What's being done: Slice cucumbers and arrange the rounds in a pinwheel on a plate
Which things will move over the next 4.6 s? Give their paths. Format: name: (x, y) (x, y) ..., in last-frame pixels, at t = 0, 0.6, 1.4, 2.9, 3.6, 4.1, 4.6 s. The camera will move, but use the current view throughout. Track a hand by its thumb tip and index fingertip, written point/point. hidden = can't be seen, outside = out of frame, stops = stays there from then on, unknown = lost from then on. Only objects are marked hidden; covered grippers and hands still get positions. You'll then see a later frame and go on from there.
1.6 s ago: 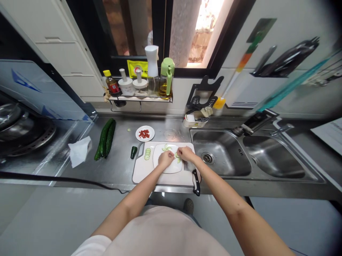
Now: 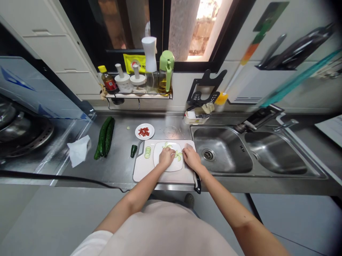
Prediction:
right hand: (184, 153)/(182, 153) (180, 160)/(177, 157) (180, 159)/(178, 157) (178, 158)/(179, 158) (184, 154)/(184, 155) stops

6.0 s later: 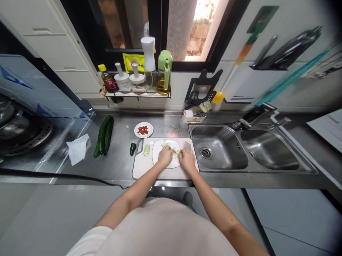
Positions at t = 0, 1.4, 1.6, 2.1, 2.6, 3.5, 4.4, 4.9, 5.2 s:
thin cucumber slice: (146, 154) (145, 152) (146, 152) (149, 152) (163, 144) (167, 142) (166, 141) (167, 143) (167, 146)
left hand: (171, 153)/(175, 152) (147, 154)/(143, 152) (147, 154)/(143, 152) (149, 151)/(147, 150) (164, 147)/(162, 144) (166, 142)/(164, 136) (166, 143)/(164, 133) (167, 145)/(166, 134) (168, 147)/(167, 140)
right hand: (180, 153)/(180, 153) (178, 159)/(177, 159) (178, 160)/(176, 160) (176, 157)/(174, 158) (165, 147)/(164, 146) (169, 145)/(167, 145) (169, 145)/(169, 148) (170, 146)/(169, 149) (170, 149)/(169, 152)

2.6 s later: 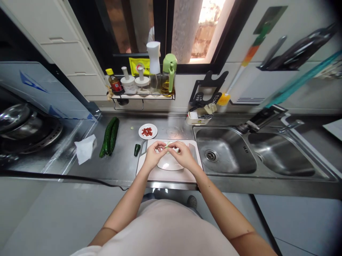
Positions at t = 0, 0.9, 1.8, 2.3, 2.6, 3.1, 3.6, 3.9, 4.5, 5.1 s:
thin cucumber slice: (167, 146) (171, 144) (170, 143) (171, 144) (172, 147) (171, 155) (170, 161) (170, 163) stops
left hand: (168, 149)/(166, 146) (170, 144)/(168, 137) (170, 145)/(168, 134) (171, 146)/(170, 136) (172, 149)/(171, 142) (169, 157)/(170, 151) (167, 161)/(169, 156) (167, 162)/(170, 157) (167, 161)/(168, 159) (168, 161)/(168, 159)
right hand: (169, 148)/(168, 148) (173, 147)/(171, 146) (174, 147)/(173, 150) (174, 148)/(173, 151) (174, 151)/(173, 154) (173, 159)/(172, 161) (173, 164)/(172, 166) (172, 164)/(172, 165) (173, 166)/(171, 165) (172, 167)/(172, 167)

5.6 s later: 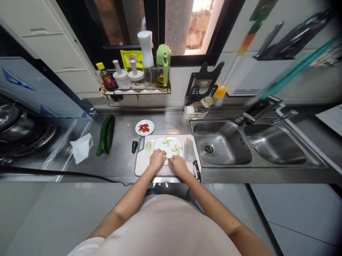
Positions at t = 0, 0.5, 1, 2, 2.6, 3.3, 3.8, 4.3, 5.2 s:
thin cucumber slice: (149, 148) (149, 148) (149, 148) (149, 148) (149, 148) (149, 148) (147, 147) (153, 146) (166, 144)
left hand: (166, 157)/(166, 154) (166, 157)/(166, 155) (166, 156)/(166, 155) (165, 156)/(166, 155) (166, 155)/(165, 155) (155, 151)/(155, 151) (149, 149)/(145, 148) (155, 145)/(151, 144) (162, 141)/(166, 143)
right hand: (170, 161)/(170, 162) (169, 161)/(170, 161) (169, 161)/(169, 160) (170, 162)/(168, 160) (170, 161)/(168, 159) (173, 157)/(171, 155) (179, 159)/(176, 158) (177, 156)/(174, 155) (170, 144)/(166, 144)

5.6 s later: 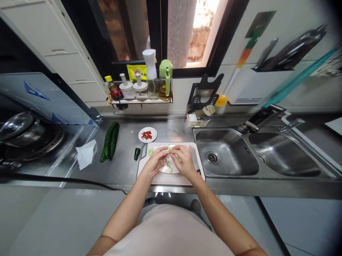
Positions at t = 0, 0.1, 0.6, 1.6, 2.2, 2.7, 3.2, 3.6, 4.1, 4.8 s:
thin cucumber slice: (170, 149) (168, 150) (168, 151) (167, 151) (168, 156) (169, 164) (169, 166) stops
left hand: (168, 151)/(168, 147) (168, 152)/(167, 147) (169, 153)/(165, 145) (170, 154)/(166, 148) (168, 160)/(167, 155) (167, 167)/(167, 165) (167, 167)/(168, 166) (168, 167)/(167, 166) stops
right hand: (172, 154)/(168, 153) (172, 154)/(168, 154) (171, 155)/(168, 155) (170, 154)/(170, 156) (171, 157)/(170, 158) (173, 164)/(170, 165) (173, 164)/(172, 167) (172, 164)/(172, 166) (173, 164)/(172, 165) (174, 163)/(174, 164)

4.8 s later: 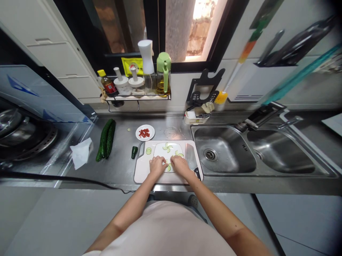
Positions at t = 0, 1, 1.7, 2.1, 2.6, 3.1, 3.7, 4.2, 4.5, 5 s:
thin cucumber slice: (149, 151) (149, 151) (149, 151) (149, 151) (149, 151) (149, 151) (149, 151) (149, 150) (149, 150) (165, 150)
left hand: (167, 163)/(165, 163) (167, 164)/(165, 161) (167, 164)/(164, 162) (167, 163)/(164, 162) (167, 163)/(163, 162) (168, 164)/(164, 162) (151, 152)/(148, 150) (149, 152)/(146, 151) (149, 152)/(148, 150) (163, 151)/(162, 148)
right hand: (172, 161)/(172, 163) (173, 163)/(173, 164) (171, 165)/(171, 166) (171, 166)/(171, 166) (176, 165)/(174, 165) (172, 165)/(172, 166) (173, 163)/(173, 165) (174, 164)/(173, 166) (174, 163)/(173, 164) (169, 152)/(166, 149)

